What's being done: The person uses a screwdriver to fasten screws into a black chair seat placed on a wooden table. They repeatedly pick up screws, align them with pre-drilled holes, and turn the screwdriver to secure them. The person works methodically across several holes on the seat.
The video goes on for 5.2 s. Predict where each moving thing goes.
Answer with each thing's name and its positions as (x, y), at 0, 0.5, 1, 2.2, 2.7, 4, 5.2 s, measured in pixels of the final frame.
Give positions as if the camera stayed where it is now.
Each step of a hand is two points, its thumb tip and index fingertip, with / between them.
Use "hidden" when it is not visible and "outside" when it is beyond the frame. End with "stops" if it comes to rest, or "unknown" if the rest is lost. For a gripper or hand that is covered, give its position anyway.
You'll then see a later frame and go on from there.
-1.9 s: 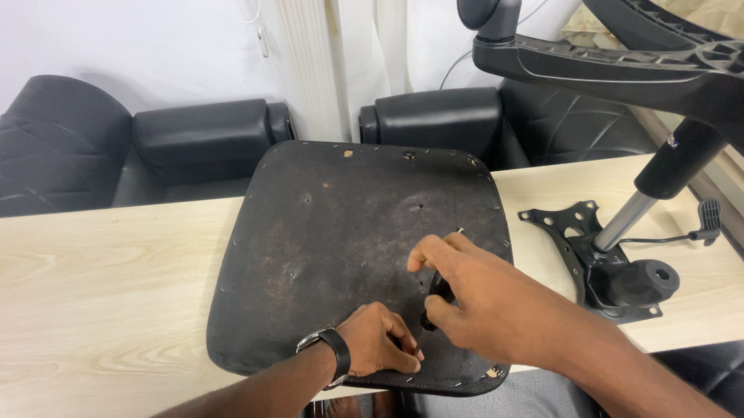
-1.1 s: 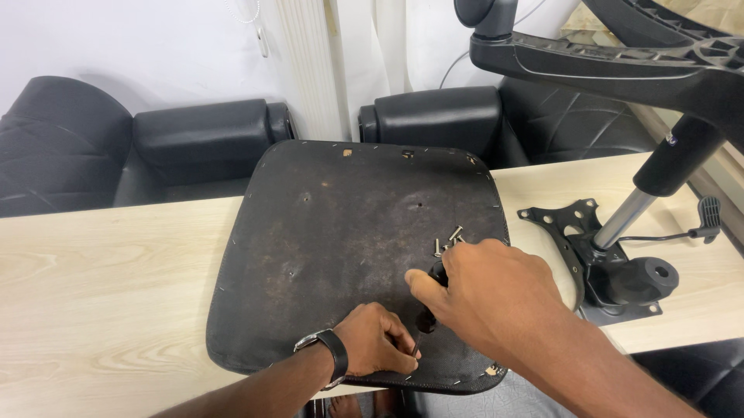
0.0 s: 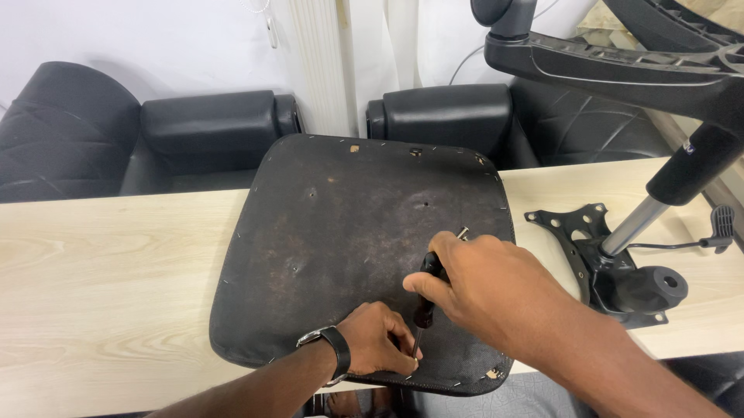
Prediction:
black-handled screwdriver: (427, 304) (439, 313) (423, 311) (425, 307) (434, 306) (434, 313) (429, 316)
right hand: (412, 286)/(452, 277) (412, 292)/(412, 251) (440, 306)/(429, 289) (431, 294)/(415, 268) (417, 279)/(472, 281) (455, 314)/(440, 295) (466, 320)/(447, 310)

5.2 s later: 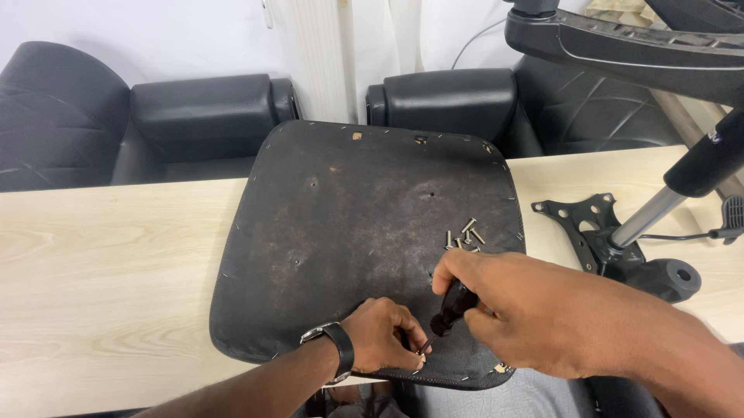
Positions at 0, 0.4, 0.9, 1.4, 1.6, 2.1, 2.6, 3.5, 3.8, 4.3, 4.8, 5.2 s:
black-handled screwdriver: (448, 315) (443, 310) (445, 311) (448, 311) (453, 310) (451, 311) (449, 309) (448, 304) (441, 298) stops
right hand: (487, 319)/(465, 307) (440, 287)/(483, 298) (468, 303)/(469, 303) (454, 324)/(424, 286) (471, 309)/(467, 298) (448, 289)/(464, 288) (446, 296)/(489, 283) (462, 280)/(484, 271) (465, 286)/(479, 282) (449, 284)/(419, 263) (434, 279)/(488, 278) (479, 298)/(456, 276)

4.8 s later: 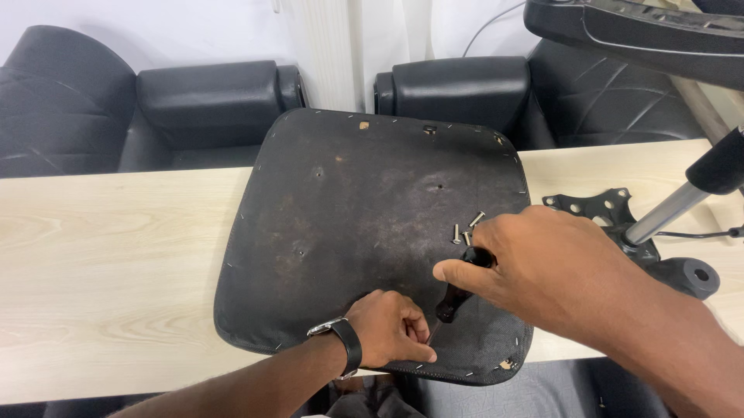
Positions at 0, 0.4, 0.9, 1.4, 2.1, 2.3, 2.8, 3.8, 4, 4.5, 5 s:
right hand: (441, 274)/(498, 274) (488, 295)/(463, 271) (455, 284)/(478, 290) (457, 293)/(436, 271) (468, 314)/(450, 277) (481, 294)/(463, 279) (454, 303)/(434, 270) (465, 291)/(456, 271) (435, 284)/(453, 261) (465, 297)/(448, 281) (440, 279)/(500, 300)

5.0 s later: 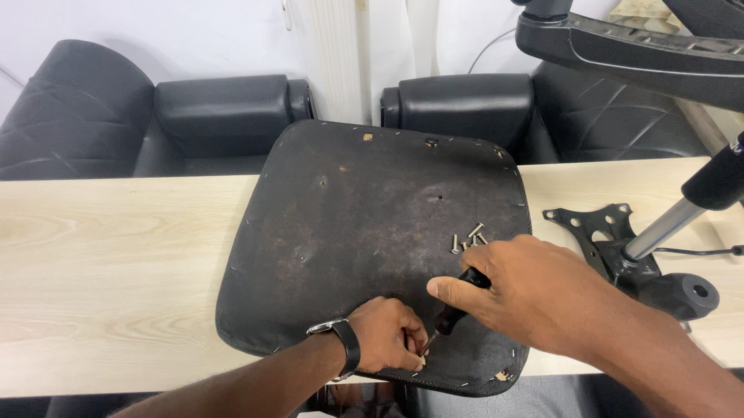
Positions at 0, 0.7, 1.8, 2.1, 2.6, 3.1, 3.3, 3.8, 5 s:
black-handled screwdriver: (452, 312) (446, 303) (449, 299) (451, 297) (449, 299) (445, 299) (447, 300) (439, 302) (449, 306)
left hand: (419, 367)/(417, 356) (421, 369)/(415, 362) (420, 371)/(416, 356) (424, 368)/(411, 358) (421, 369)/(417, 360) (419, 367)/(412, 357) (420, 367)/(417, 357) (424, 369)/(411, 357) (419, 384)/(420, 344)
right hand: (435, 287)/(493, 310) (457, 293)/(465, 272) (458, 293)/(456, 264) (444, 283)/(460, 254) (462, 297)/(431, 259) (442, 286)/(433, 255) (443, 285)/(475, 268) (457, 305)/(435, 260) (463, 288)/(473, 293)

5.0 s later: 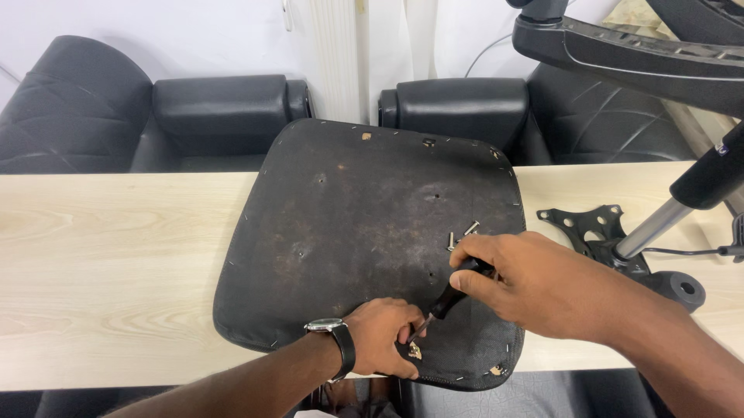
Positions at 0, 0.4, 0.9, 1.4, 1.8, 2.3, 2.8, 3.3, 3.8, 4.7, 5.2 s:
black-handled screwdriver: (446, 300) (440, 254) (465, 244) (471, 268) (457, 258) (459, 242) (459, 241) (460, 241) (461, 241) (438, 214) (437, 233)
black chair seat: (374, 251) (374, 251) (374, 251) (372, 243) (372, 240) (370, 233) stops
left hand: (415, 379)/(416, 340) (398, 344)/(404, 295) (384, 324)/(386, 241) (378, 330)/(378, 227) (382, 329)/(375, 226) (393, 320)/(373, 219) unknown
right hand: (461, 282)/(470, 288) (461, 232)/(459, 246) (442, 200)/(448, 208) (417, 274)/(409, 223) (415, 281)/(405, 236) (422, 272)/(405, 228) (421, 270)/(406, 228) (422, 272)/(406, 229) (424, 272)/(407, 229) (414, 230)/(434, 220) (417, 218)/(455, 203)

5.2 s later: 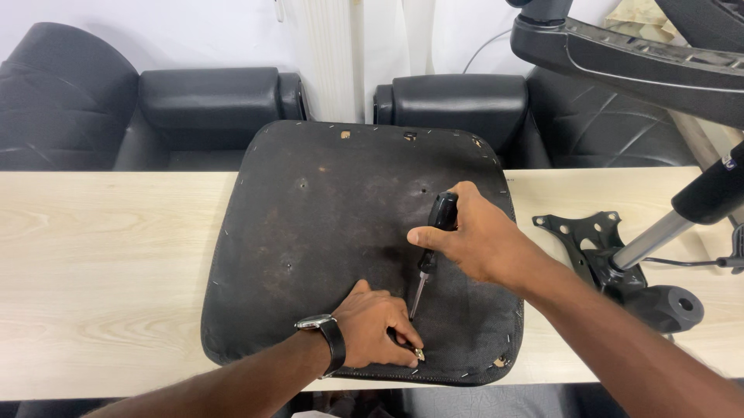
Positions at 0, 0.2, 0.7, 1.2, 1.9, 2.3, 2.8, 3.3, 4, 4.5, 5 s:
black-handled screwdriver: (431, 252) (435, 256) (436, 274) (429, 276) (431, 284) (433, 285) (432, 296) (431, 298) (430, 295) (427, 305) (435, 298)
right hand: (410, 237)/(451, 220) (413, 239)/(449, 231) (412, 252)/(452, 246) (407, 267)/(444, 245) (407, 277)/(445, 248) (410, 277)/(446, 247) (432, 294)/(431, 269) (413, 290)/(465, 292) (444, 274)/(431, 266) (412, 272)/(451, 263) (436, 275)/(435, 257)

